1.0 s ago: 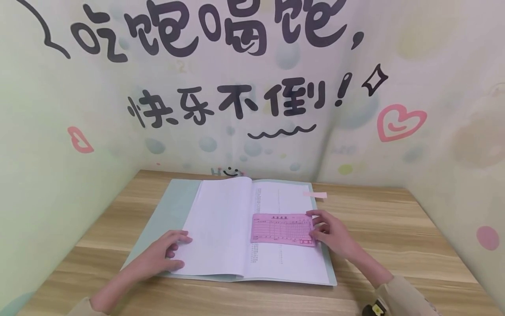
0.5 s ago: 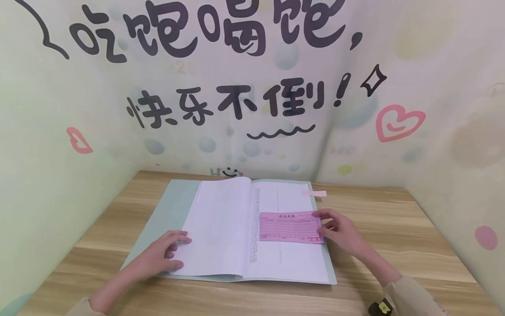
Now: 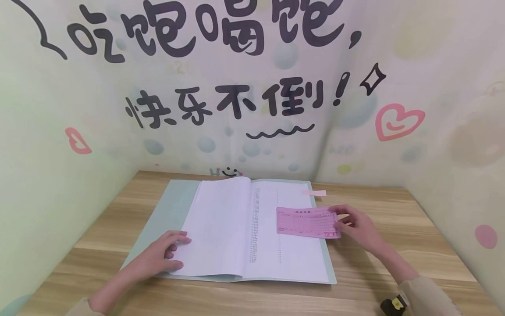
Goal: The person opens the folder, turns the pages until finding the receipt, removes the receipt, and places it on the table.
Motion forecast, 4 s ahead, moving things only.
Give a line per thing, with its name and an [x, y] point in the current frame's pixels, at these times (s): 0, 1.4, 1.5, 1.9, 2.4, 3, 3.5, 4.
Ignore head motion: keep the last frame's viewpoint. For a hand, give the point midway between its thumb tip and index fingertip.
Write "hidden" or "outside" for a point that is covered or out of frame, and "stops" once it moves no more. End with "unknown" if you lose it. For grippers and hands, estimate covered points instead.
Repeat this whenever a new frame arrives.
pink paper receipt: [308, 222] [352, 223] [354, 224] [359, 226] stops
right hand: [330, 216] [373, 218] [374, 219] [378, 225] stops

